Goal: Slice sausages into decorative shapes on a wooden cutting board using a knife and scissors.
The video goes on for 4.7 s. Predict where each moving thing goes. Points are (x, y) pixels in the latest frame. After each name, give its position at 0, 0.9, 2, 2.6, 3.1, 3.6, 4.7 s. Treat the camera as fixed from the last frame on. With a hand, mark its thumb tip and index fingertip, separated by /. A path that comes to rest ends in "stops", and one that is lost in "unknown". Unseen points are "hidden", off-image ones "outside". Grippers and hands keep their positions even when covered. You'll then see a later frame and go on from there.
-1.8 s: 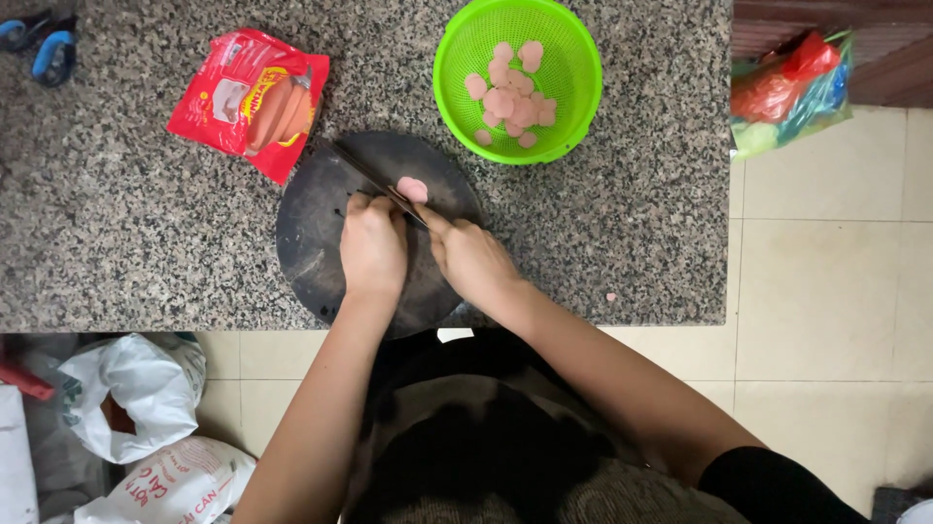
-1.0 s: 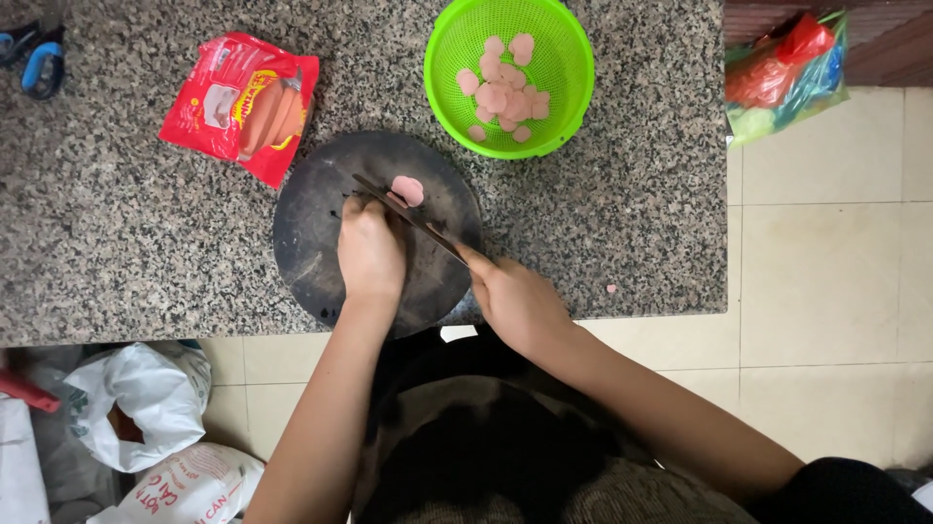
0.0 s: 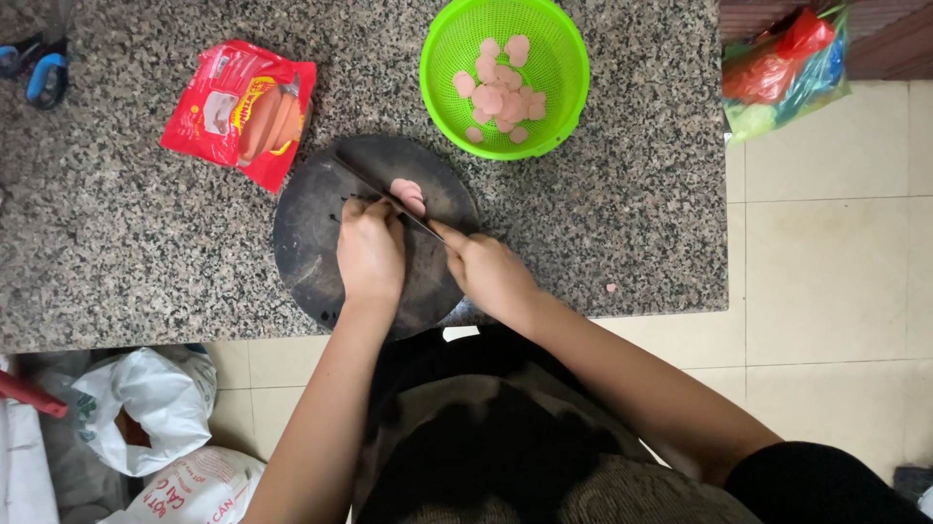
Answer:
cleaver knife with wooden handle: (394, 201) (406, 214) (416, 229) (394, 209) (379, 195) (412, 226) (373, 193)
right hand: (450, 254)/(432, 216) (473, 276)/(448, 233) (482, 286)/(463, 247) (460, 267)/(438, 232) (442, 251)/(421, 214) (475, 279)/(453, 241) (433, 244)/(411, 205)

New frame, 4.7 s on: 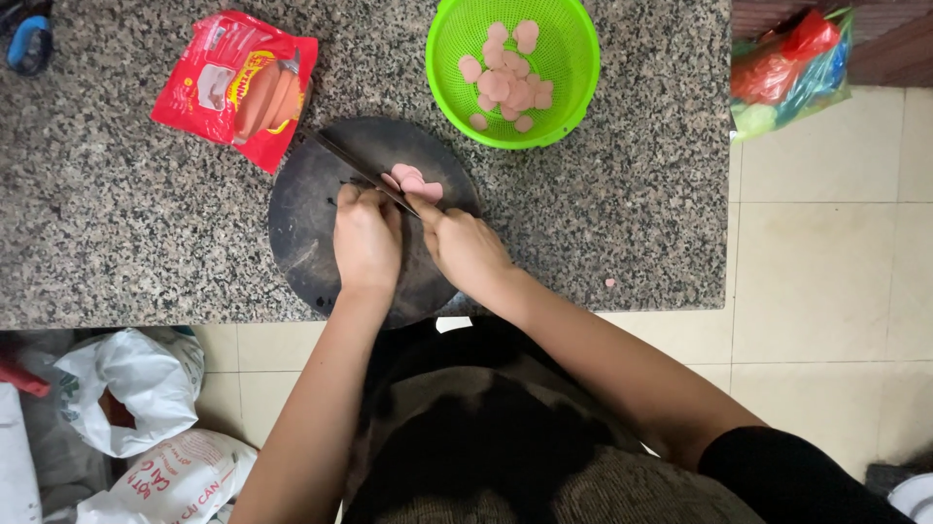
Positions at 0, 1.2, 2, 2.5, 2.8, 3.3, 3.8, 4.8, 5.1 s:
cleaver knife with wooden handle: (372, 176) (414, 217) (391, 198) (375, 179) (404, 201) (407, 212) (385, 193) (408, 216) (403, 210)
right hand: (432, 231)/(411, 190) (479, 276)/(460, 236) (457, 260)/(438, 222) (436, 235)/(416, 196) (460, 255)/(442, 219) (473, 270)/(452, 228) (450, 251)/(429, 214) (474, 275)/(452, 232) (470, 269)/(448, 229)

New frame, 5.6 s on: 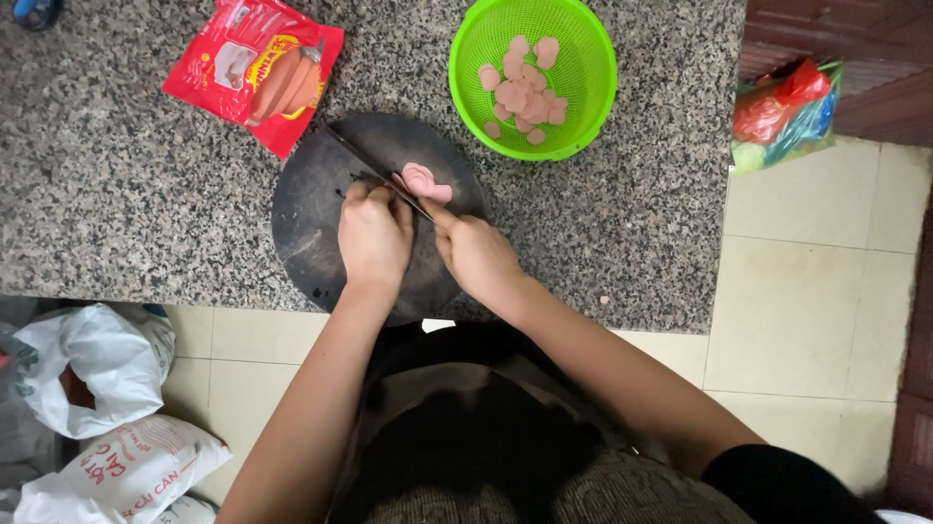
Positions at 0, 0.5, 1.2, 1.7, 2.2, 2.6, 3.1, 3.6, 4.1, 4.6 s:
cleaver knife with wooden handle: (380, 172) (414, 197) (411, 206) (390, 185) (386, 180) (419, 216) (414, 213) (392, 188) (387, 181) (416, 215)
right hand: (444, 239)/(425, 202) (461, 254)/(448, 219) (465, 269)/(449, 229) (450, 247)/(434, 212) (447, 241)/(430, 206) (479, 280)/(465, 241) (474, 274)/(458, 235) (453, 250)/(437, 216) (443, 240)/(427, 207) (473, 278)/(460, 239)

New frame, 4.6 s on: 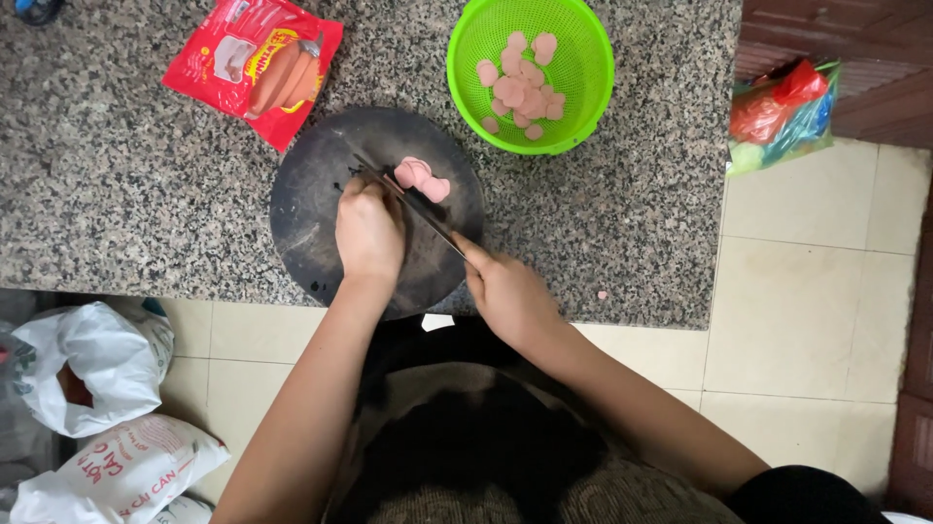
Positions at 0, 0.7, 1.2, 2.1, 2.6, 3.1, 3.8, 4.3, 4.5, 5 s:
cleaver knife with wooden handle: (413, 208) (395, 187) (384, 173) (401, 195) (376, 170) (402, 188) (389, 183) (379, 167) (402, 189) (404, 196)
right hand: (470, 272)/(457, 233) (457, 253)/(439, 214) (439, 234)/(424, 200) (452, 254)/(437, 217) (431, 230)/(414, 196) (454, 250)/(441, 215) (440, 242)/(426, 210) (431, 232)/(417, 200) (451, 251)/(438, 217) (458, 259)/(443, 225)

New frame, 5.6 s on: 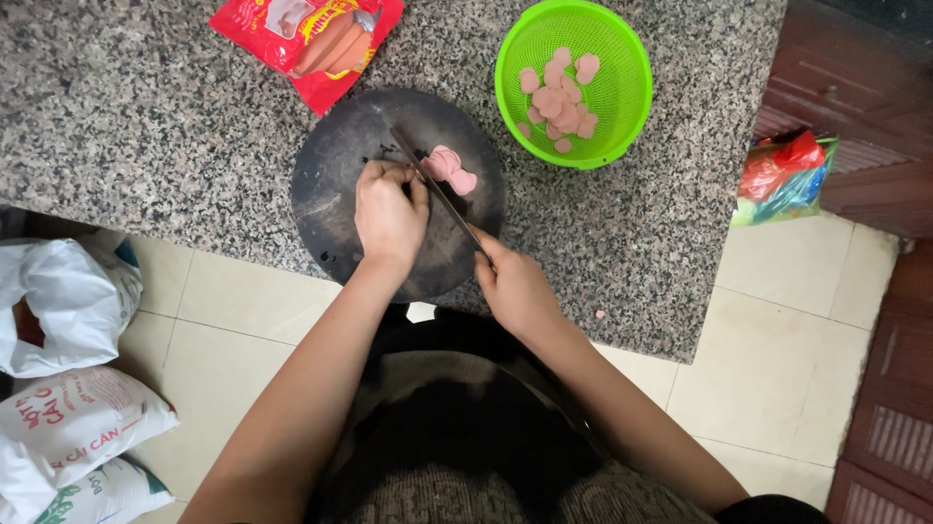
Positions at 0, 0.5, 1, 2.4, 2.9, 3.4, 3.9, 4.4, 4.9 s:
cleaver knife with wooden handle: (437, 189) (424, 173) (433, 177) (435, 180) (427, 174) (453, 181) (468, 214) (512, 221) (528, 217)
left hand: (416, 181)/(413, 177) (416, 180)/(415, 178) (416, 178)/(415, 177) (415, 178)/(416, 175) (417, 179)/(418, 174) (423, 182)/(420, 173) (442, 186)/(431, 175) (398, 113)/(388, 97) (465, 200)/(435, 144)
right hand: (477, 256)/(467, 222) (465, 241)/(454, 208) (471, 245)/(461, 211) (468, 251)/(460, 218) (462, 243)/(453, 208) (483, 248)/(479, 211) (506, 267)/(499, 224) (537, 276)/(535, 240) (554, 253)/(556, 279)

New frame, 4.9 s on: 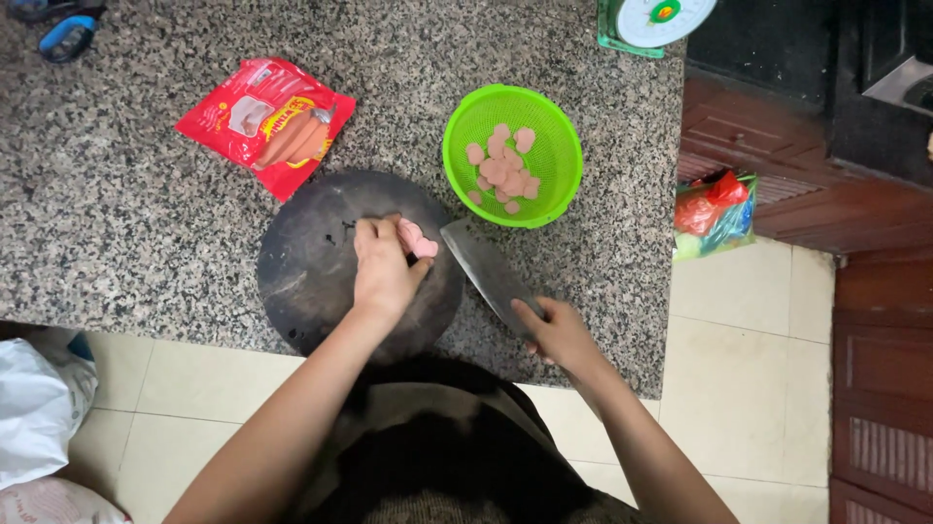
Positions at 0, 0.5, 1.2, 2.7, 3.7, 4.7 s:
cleaver knife with wooden handle: (488, 274) (449, 280) (559, 217) (521, 212) (418, 261) (413, 244)
pile of pink sausage slices: (417, 240) (413, 238) (513, 156) hidden hidden hidden
whole pink sausage: hidden hidden hidden (317, 126) (397, 253) (406, 248)
left hand: (428, 263)/(397, 215) (413, 255)/(395, 217) (509, 229)/(522, 157) (316, 144)/(297, 128) (397, 274)/(384, 251) (396, 260)/(400, 253)
right hand: (515, 305)/(520, 329) (468, 307)/(478, 329) (571, 291)/(562, 272) (539, 291)/(530, 284) (455, 320)/(446, 282) (447, 314)/(442, 278)

